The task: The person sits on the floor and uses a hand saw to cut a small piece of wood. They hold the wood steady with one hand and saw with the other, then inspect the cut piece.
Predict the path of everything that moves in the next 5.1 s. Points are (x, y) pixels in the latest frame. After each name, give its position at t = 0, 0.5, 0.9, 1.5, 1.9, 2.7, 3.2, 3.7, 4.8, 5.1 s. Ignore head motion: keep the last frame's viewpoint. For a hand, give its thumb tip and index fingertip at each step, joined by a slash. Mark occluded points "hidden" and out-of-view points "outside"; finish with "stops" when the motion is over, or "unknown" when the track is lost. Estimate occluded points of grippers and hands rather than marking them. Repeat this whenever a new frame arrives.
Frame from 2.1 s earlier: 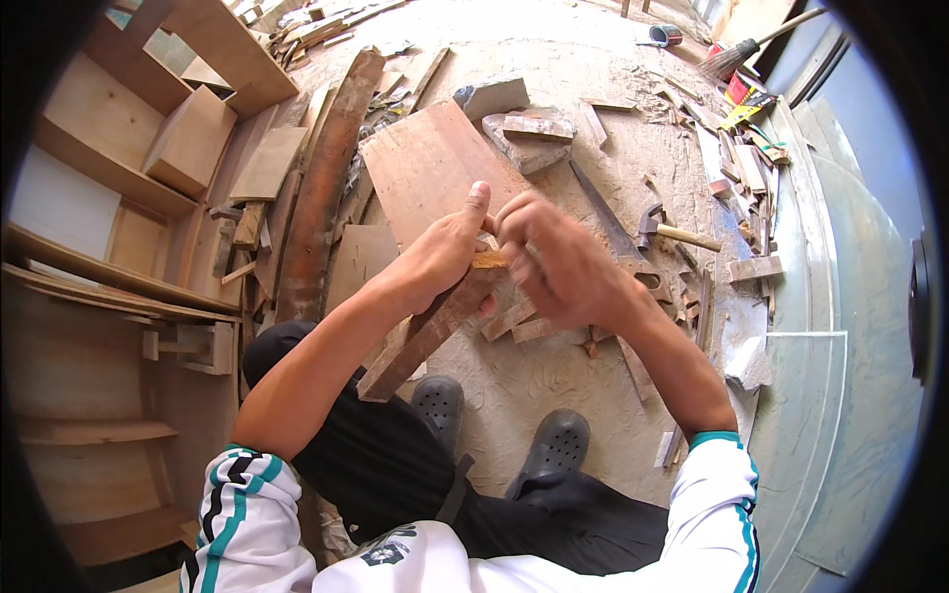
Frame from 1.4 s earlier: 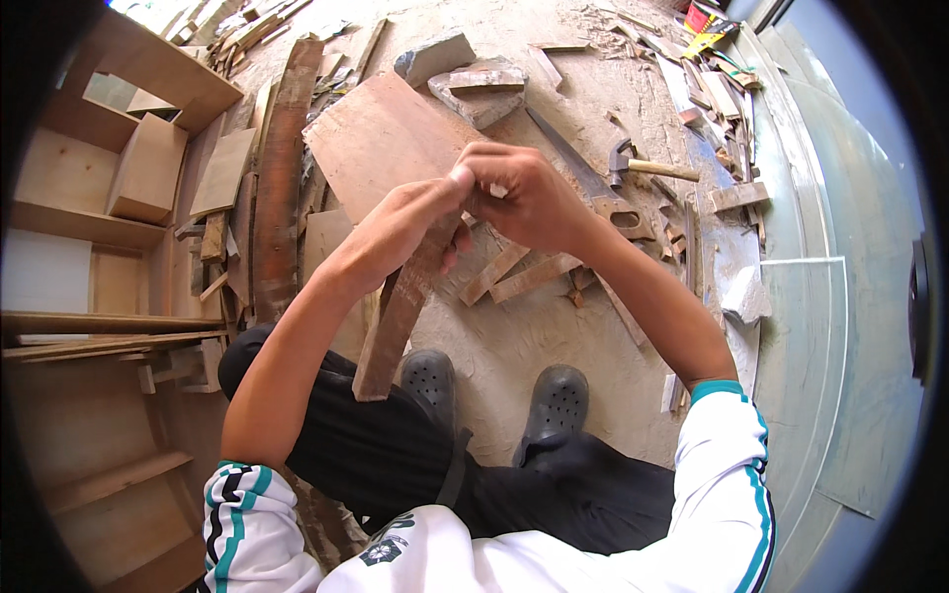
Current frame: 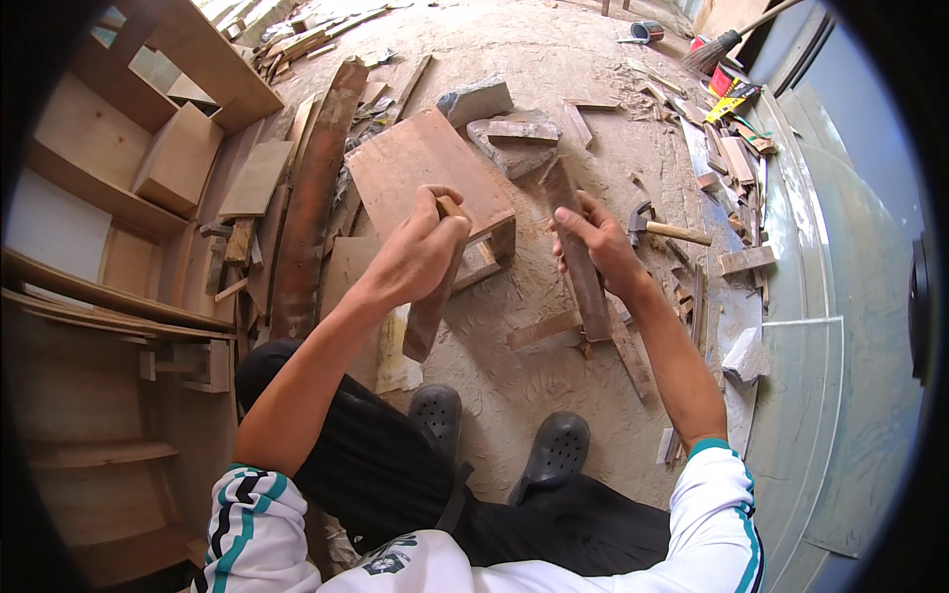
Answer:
mitered wooden strip (sawn workpiece): (432, 296) (448, 317) (449, 324) (448, 332) (450, 330) (452, 314) (442, 299) (450, 303) (527, 360) (523, 364)
mitered wooden strip: (577, 252) (550, 237) (553, 244) (551, 242) (547, 243) (555, 227) (537, 195) (538, 219) (593, 314) (588, 313)
cross-shaped wooden frame: (590, 326) (590, 326) (590, 326) (590, 326) (590, 326) (590, 326) (597, 307) (586, 315) (556, 330) (556, 330)
left hand: (449, 213)/(455, 208) (516, 250)/(512, 216) (526, 249)/(520, 231) (522, 245)/(520, 235) (519, 243)/(517, 240) (492, 233)/(491, 215) (467, 206)/(467, 192) (482, 221)/(480, 211) (553, 309)/(554, 305) (554, 309)/(546, 298)
right hand: (561, 210)/(550, 206) (547, 256)/(534, 228) (554, 264)/(541, 237) (554, 271)/(538, 230) (547, 268)/(529, 228) (649, 193)/(656, 206) (616, 329)/(621, 303) (614, 325)/(606, 297) (619, 326)/(620, 291) (620, 326)/(618, 304)

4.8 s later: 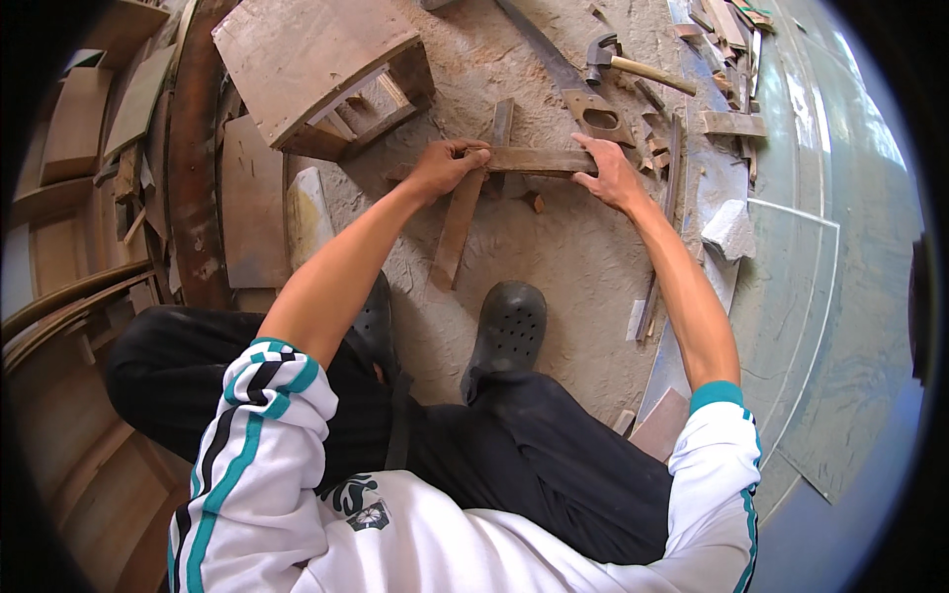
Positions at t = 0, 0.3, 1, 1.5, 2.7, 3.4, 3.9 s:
mitered wooden strip: (541, 160) (535, 159) (528, 160) (531, 161) (527, 157) stops
left hand: (488, 154)/(490, 149) (489, 154)/(480, 142) (468, 191)/(438, 166) (476, 192)/(455, 166) (470, 200)/(456, 171) (475, 195)/(459, 169) (472, 175)/(454, 153)

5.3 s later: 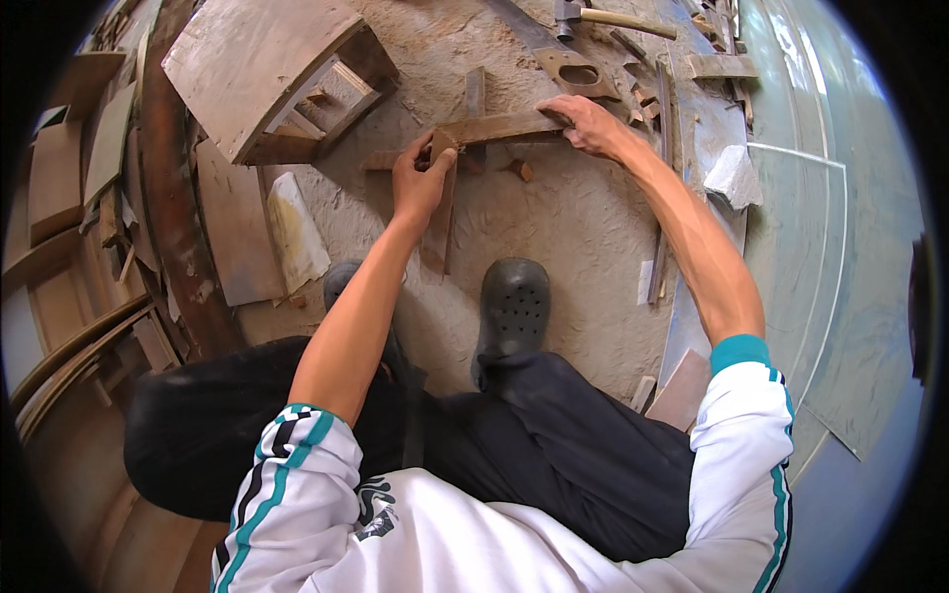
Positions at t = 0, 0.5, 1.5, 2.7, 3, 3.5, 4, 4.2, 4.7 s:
mitered wooden strip (sawn workpiece): (440, 205) (443, 208) (447, 194) (439, 176) (438, 175) (440, 173) (441, 166) (446, 163) (440, 177)
mitered wooden strip: (507, 126) (503, 131) (505, 129) (504, 131) (502, 132) (499, 131) (506, 143) (513, 156) (513, 161)
left hand: (452, 152)/(438, 133) (457, 153)/(438, 134) (458, 154)/(430, 136) (458, 194)/(427, 164) (458, 194)/(427, 163) (458, 192)/(432, 162) (447, 192)/(427, 155) (444, 191)/(428, 150) (436, 212)/(413, 176)
right hand: (573, 127)/(538, 104) (541, 139)/(521, 110) (532, 135)/(523, 120) (534, 140)/(522, 118) (530, 140)/(519, 119) (527, 140)/(515, 116) (532, 163)/(525, 132) (532, 182)/(533, 150) (533, 187)/(536, 152)

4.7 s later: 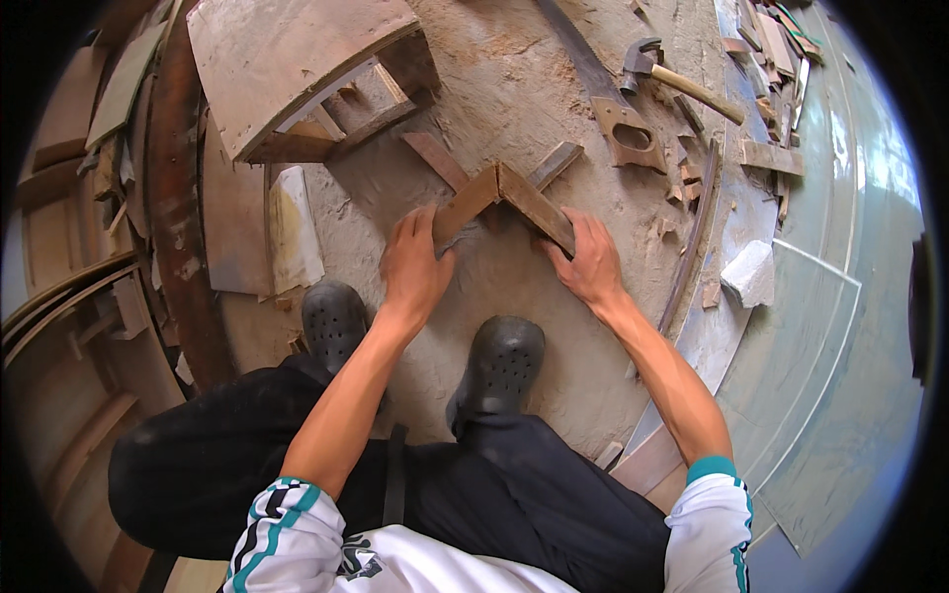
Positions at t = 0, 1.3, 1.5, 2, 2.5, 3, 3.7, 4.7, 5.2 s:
mitered wooden strip (sawn workpiece): (460, 212) (454, 207) (457, 205) (456, 200) (471, 191) (473, 184) stops
mitered wooden strip: (540, 212) (543, 212) (546, 216) (544, 213) (546, 216) (541, 212) (539, 210) (542, 211) (629, 224)
left hand: (447, 249)/(431, 204) (435, 245)/(427, 223) (436, 243)/(428, 223) (443, 243)/(426, 218) (477, 193)/(458, 164) (489, 185)/(482, 161) (492, 184)/(484, 166) (490, 181)/(483, 160) (498, 198)/(484, 162)
right hand: (553, 244)/(566, 208) (551, 240)/(565, 208) (553, 237)/(565, 211) (548, 237)/(564, 208) (541, 240)/(569, 201) (540, 228)/(558, 196) (543, 231)/(560, 197) (540, 229)/(558, 199) (623, 229)/(642, 210)

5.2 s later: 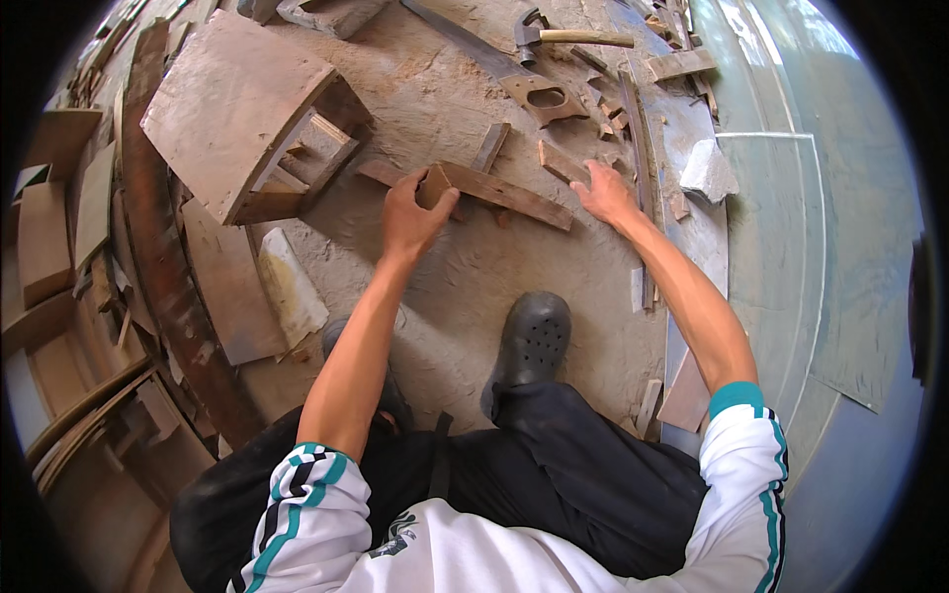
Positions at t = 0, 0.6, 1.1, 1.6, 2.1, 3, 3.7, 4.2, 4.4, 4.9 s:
mitered wooden strip (sawn workpiece): (430, 190) (397, 160) (267, 76) (277, 113) (277, 134) (282, 143) (288, 136) stops
hand saw with wooden handle: (500, 67) (493, 63) (492, 50) hidden outside (289, 16) (290, 12) outside outside (296, 5)
left hand: (448, 192)/(426, 169) (418, 164)/(376, 136) (286, 74)/(254, 63) (299, 50)/(284, 49) (293, 56)/(281, 54) (282, 63)/(274, 58) (286, 54)/(278, 56) stops
right hand: (571, 181)/(582, 158) (541, 133)/(535, 106) (509, 89)/(524, 89) outside (370, 102)/(381, 146) (356, 138)/(380, 170) (380, 137)/(396, 171) (388, 132)/(417, 164) (397, 135)/(424, 167) (394, 129)/(409, 165)

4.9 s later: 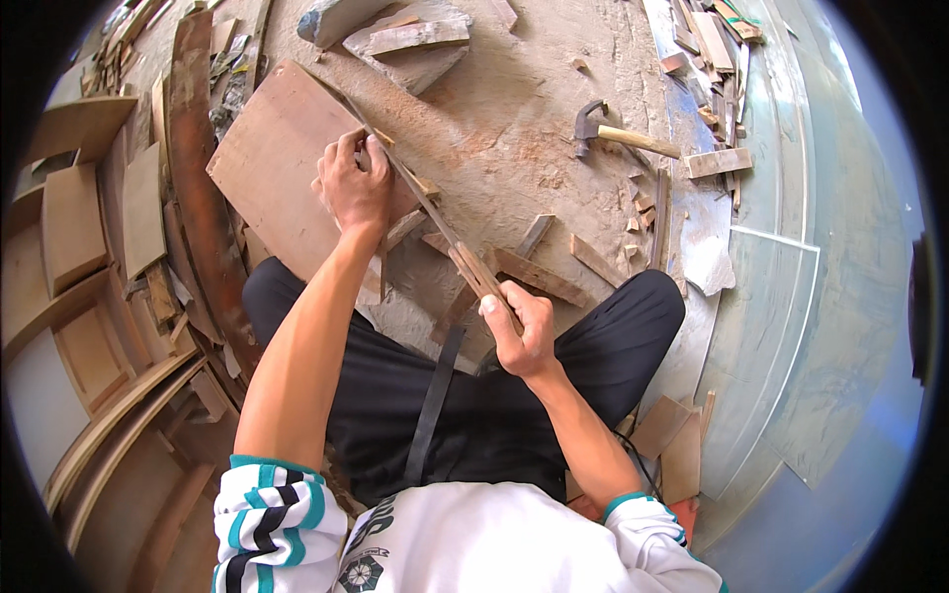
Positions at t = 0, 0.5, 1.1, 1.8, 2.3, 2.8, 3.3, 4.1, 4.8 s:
hand saw with wooden handle: (430, 212) (418, 187) (418, 191) (408, 170) (413, 185) (413, 184) (419, 190) (426, 206) (425, 198)
left hand: (374, 138)/(364, 133) (378, 138)/(369, 132) (374, 142)/(365, 137) (378, 144)/(365, 138) (379, 151)/(369, 149) stops
right hand: (486, 295)/(490, 311) (472, 267)/(479, 284) (472, 274)/(487, 288) (458, 254)/(477, 272) (469, 276)/(485, 293) (465, 268)/(483, 287) (476, 277)/(492, 294) (482, 282)/(494, 299) (486, 281)/(500, 301)

